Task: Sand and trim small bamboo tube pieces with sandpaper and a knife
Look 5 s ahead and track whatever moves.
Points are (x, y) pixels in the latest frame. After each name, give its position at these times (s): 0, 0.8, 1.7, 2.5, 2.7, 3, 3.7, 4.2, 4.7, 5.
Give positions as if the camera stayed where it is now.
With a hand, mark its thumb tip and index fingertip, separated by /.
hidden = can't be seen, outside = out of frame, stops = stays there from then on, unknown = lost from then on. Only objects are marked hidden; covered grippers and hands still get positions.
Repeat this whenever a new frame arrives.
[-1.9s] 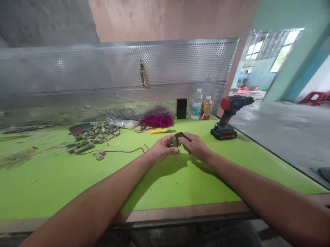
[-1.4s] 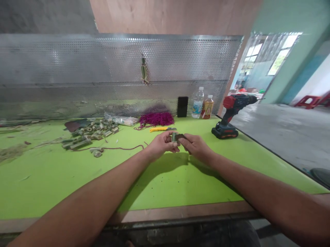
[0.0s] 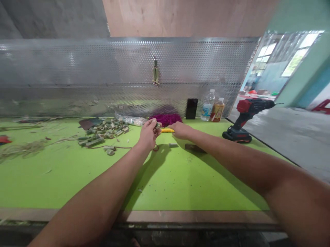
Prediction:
short green bamboo tube: (157, 128) (173, 146) (174, 139) (187, 137) (188, 143) (185, 136) (179, 133) (182, 136) stops
yellow utility knife: (168, 130) (188, 136) (209, 135) (206, 136) (207, 136) (206, 135) (199, 141) (203, 137) (206, 135) (198, 142)
left hand: (157, 120)/(157, 121) (184, 135)/(180, 144) (179, 136)/(181, 133) (189, 143)/(186, 136) (194, 148)/(190, 140) (188, 144)/(185, 130) (186, 140)/(182, 128) (188, 144)/(186, 134) stops
right hand: (173, 132)/(169, 130) (187, 137)/(180, 136) (198, 133)/(202, 138) (193, 139)/(193, 135) (193, 139)/(193, 139) (196, 136)/(195, 138) (191, 143)/(193, 143) (194, 137)/(197, 140) (196, 135)/(199, 140) (192, 142)/(196, 145)

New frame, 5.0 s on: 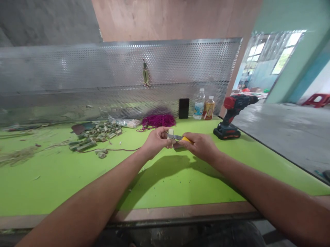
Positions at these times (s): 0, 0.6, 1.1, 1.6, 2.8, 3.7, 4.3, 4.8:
yellow utility knife: (185, 139) (186, 139) (185, 137) (187, 138) (185, 139) (190, 133) (187, 136) (186, 138)
right hand: (180, 139)/(186, 143) (182, 138)/(187, 142) (181, 139)/(187, 143) (182, 138)/(188, 142) (182, 138)/(188, 142) (184, 134)/(190, 140) (182, 136)/(189, 142) (180, 139)/(188, 144)

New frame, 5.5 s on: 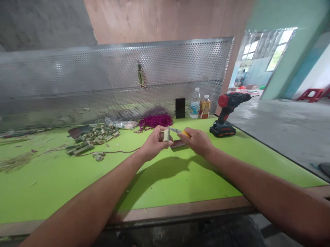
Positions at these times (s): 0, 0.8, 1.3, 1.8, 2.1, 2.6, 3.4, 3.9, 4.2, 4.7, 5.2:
yellow utility knife: (185, 134) (189, 130) (184, 136) (186, 132) (185, 134) (184, 135) (184, 136) (183, 136) (189, 129) (184, 137) (190, 128)
left hand: (175, 142)/(169, 134) (176, 145)/(172, 135) (175, 144)/(171, 134) (176, 145)/(171, 134) (175, 142)/(170, 133) (175, 141)/(172, 132) (173, 141)/(171, 131) (174, 142)/(171, 132) (177, 148)/(175, 137) (176, 144)/(172, 133) (177, 146)/(173, 135)

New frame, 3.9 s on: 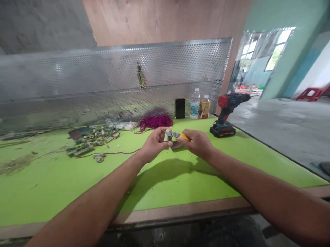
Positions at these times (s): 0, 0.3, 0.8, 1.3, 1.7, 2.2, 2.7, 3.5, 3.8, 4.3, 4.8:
short green bamboo tube: (168, 137) (171, 140) (169, 138) (171, 139) (169, 138) (169, 138) (172, 139) (171, 139) (169, 137) (170, 138) (174, 144)
yellow utility knife: (184, 137) (190, 130) (185, 137) (191, 129) (185, 137) (186, 135) (191, 128) (190, 130) (184, 137) (187, 131) (182, 135)
left hand: (174, 142)/(171, 133) (178, 149)/(176, 137) (176, 145)/(172, 134) (178, 147)/(174, 136) (176, 145)/(172, 134) (175, 144)/(171, 134) (178, 146)/(173, 136) (177, 146)/(172, 136) (175, 144)/(170, 134) (175, 144)/(171, 136) (179, 151)/(176, 140)
right hand: (178, 138)/(187, 142) (184, 130)/(192, 136) (179, 139)/(188, 142) (185, 128)/(193, 135) (179, 138)/(188, 142) (180, 136)/(189, 140) (184, 130)/(192, 135) (184, 130)/(192, 137) (179, 137)/(187, 141) (181, 132)/(190, 137) (174, 141)/(180, 145)

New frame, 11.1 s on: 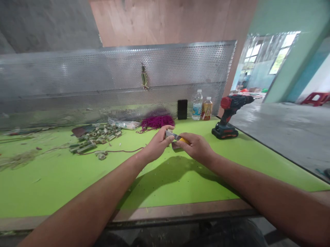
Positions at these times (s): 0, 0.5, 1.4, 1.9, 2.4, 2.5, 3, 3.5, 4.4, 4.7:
left hand: (174, 135)/(174, 129) (174, 135)/(172, 127) (174, 135)/(173, 127) (174, 136)/(173, 125) (174, 135)/(174, 129) (174, 136)/(174, 130) (174, 135)/(174, 128) (175, 134)/(175, 130) (171, 134)/(170, 130) (175, 136)/(177, 139)

